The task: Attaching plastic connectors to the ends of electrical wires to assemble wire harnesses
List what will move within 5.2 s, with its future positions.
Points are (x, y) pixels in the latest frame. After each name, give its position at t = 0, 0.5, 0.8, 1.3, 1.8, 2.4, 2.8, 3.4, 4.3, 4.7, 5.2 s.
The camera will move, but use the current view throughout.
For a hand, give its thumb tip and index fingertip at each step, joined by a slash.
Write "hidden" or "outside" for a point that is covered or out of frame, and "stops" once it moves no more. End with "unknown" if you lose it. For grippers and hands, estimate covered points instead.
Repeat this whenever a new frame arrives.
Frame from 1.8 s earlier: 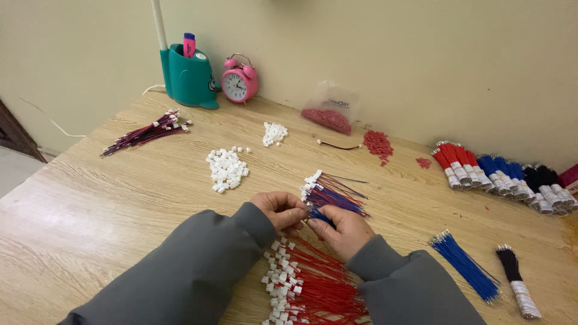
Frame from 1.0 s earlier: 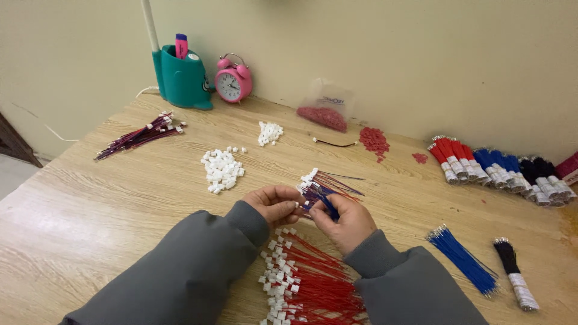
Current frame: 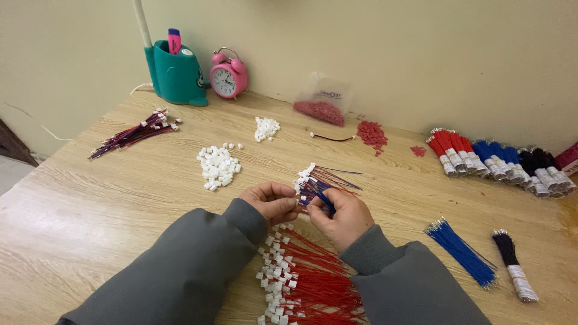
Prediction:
small bunch of blue wires: (327, 203) (323, 204) (321, 201) (325, 191) (315, 207) (326, 205) (327, 203) (326, 204) (319, 205) (306, 225) (319, 215)
red wire with white connector: (305, 211) (302, 208) (307, 210) (320, 217) hidden hidden hidden hidden hidden hidden hidden
red wire with white connector: hidden hidden hidden hidden (307, 219) (308, 218) (308, 214) (306, 213) (303, 210) (317, 209) hidden
left hand: (294, 203)/(293, 196) (297, 203)/(296, 196) (299, 205)/(298, 197) (297, 230)/(297, 223) (296, 210)/(298, 204) (297, 208)/(297, 204) (292, 204)/(294, 196) (293, 204)/(295, 198) (298, 206)/(299, 199) (293, 206)/(297, 197) (297, 204)/(299, 205)
right hand: (312, 209)/(314, 207) (308, 208)/(310, 206) (315, 208)/(315, 205) (319, 196)/(317, 200) (312, 212)/(311, 217) (310, 205)/(311, 205) (314, 204)/(314, 204) (315, 206)/(313, 211) (308, 207)/(311, 212) (303, 235)/(307, 230) (312, 223)/(318, 221)

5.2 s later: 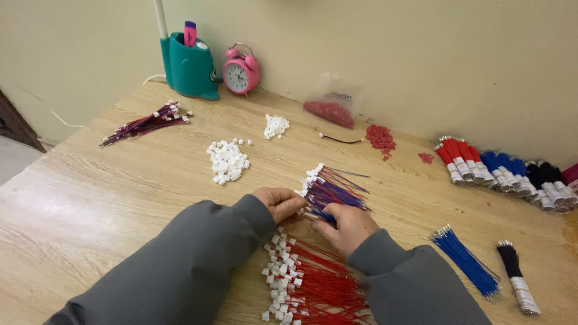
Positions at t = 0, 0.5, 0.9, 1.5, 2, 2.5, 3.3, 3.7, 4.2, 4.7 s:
small bunch of blue wires: (325, 216) (323, 206) (330, 206) (335, 206) (335, 206) (329, 208) (311, 234) (328, 218) (322, 208) (336, 207)
red wire with white connector: (311, 218) (313, 219) (313, 219) (314, 217) (313, 217) (309, 213) (322, 216) hidden hidden hidden
right hand: (317, 223)/(323, 221) (317, 208)/(315, 216) (316, 207)/(317, 212) (321, 206)/(320, 207) (318, 209)/(319, 207) (317, 212)/(317, 210) (308, 243)/(318, 240) (324, 221)/(325, 225) (320, 214)/(321, 220) (321, 208)/(322, 209)

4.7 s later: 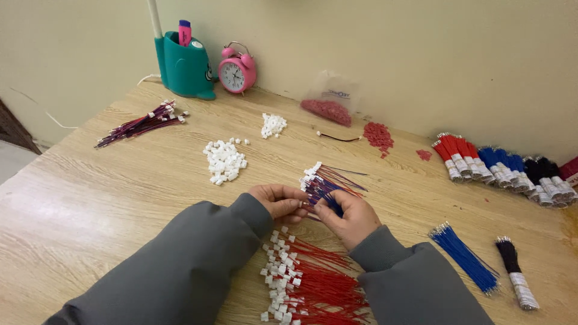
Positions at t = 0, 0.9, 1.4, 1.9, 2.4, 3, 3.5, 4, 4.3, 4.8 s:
small bunch of blue wires: (333, 205) (331, 206) (328, 207) (342, 190) (315, 225) (325, 201) (325, 210) (334, 204) (334, 205) (338, 198)
red wire with white connector: (312, 216) (311, 215) (309, 212) (324, 219) hidden hidden hidden hidden hidden hidden
right hand: (319, 206)/(320, 207) (319, 207)/(320, 210) (316, 210)/(317, 214) (337, 189)/(337, 190) (309, 236)/(315, 231) (319, 203)/(317, 210) (312, 211)/(312, 214) (319, 207)/(320, 206) (320, 206)/(318, 208) (320, 201)/(322, 199)

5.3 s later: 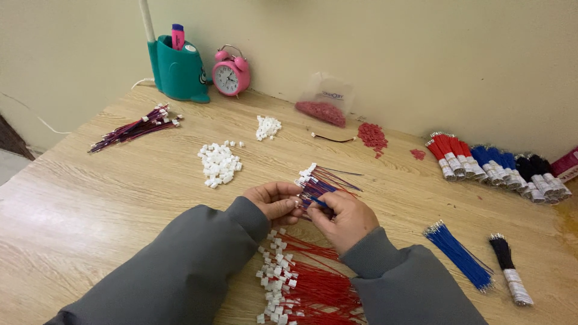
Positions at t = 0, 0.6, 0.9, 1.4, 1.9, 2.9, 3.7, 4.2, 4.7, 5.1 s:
small bunch of blue wires: (323, 205) (323, 204) (323, 205) (318, 209) (309, 224) (330, 218) (327, 198) (318, 206) (320, 205) (326, 204)
red wire with white connector: (305, 215) (305, 215) (304, 215) (302, 211) (316, 206) hidden hidden hidden hidden hidden
left hand: (293, 206)/(298, 192) (295, 205)/(299, 193) (294, 205)/(299, 194) (297, 207)/(300, 196) (293, 207)/(298, 192) (291, 204)/(296, 205) (293, 204)/(297, 204) (299, 204)/(301, 203) (299, 203)/(302, 203) (294, 197)/(299, 198)
right hand: (312, 211)/(316, 213) (313, 213)/(317, 214) (313, 213)/(315, 215) (309, 212)/(313, 217) (308, 234)/(310, 231) (317, 226)/(318, 218) (322, 201)/(320, 207) (313, 208)/(313, 218) (312, 208)/(310, 212) (314, 207)/(312, 208)

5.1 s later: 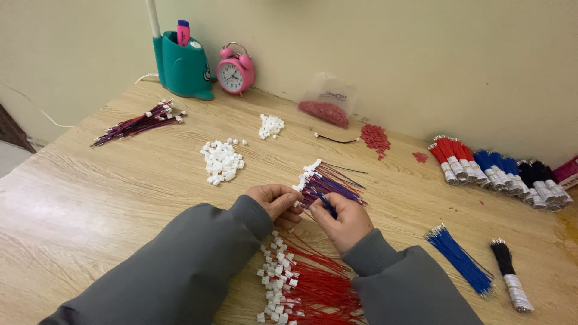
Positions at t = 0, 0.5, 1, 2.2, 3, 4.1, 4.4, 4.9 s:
small bunch of blue wires: (328, 205) (326, 205) (325, 206) (321, 197) (313, 210) (328, 206) stops
red wire with white connector: hidden hidden hidden hidden (310, 223) (307, 212) stops
left hand: (295, 196)/(300, 198) (297, 196)/(303, 199) (296, 198)/(301, 199) (297, 213)/(301, 202) (296, 210)/(299, 202) (295, 204)/(299, 198) stops

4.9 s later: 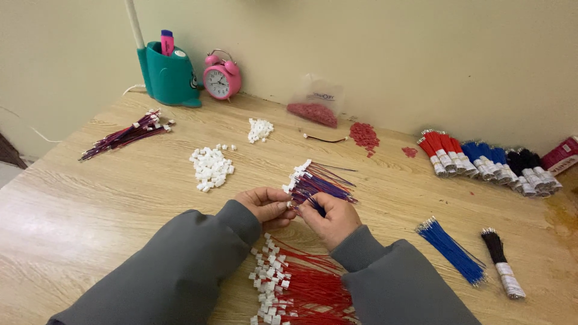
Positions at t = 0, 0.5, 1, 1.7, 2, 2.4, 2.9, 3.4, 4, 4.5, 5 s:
small bunch of blue wires: (317, 207) (315, 208) (303, 226) (314, 216) (316, 217) (312, 206) (314, 212) (319, 208) stops
right hand: (305, 208)/(305, 212) (305, 210)/(302, 216) (295, 236)/(300, 232) (307, 227)/(308, 218) (306, 224)/(316, 224) (306, 212)/(306, 217) (303, 212)/(301, 212) (308, 208)/(306, 210) (308, 209)/(307, 213) stops

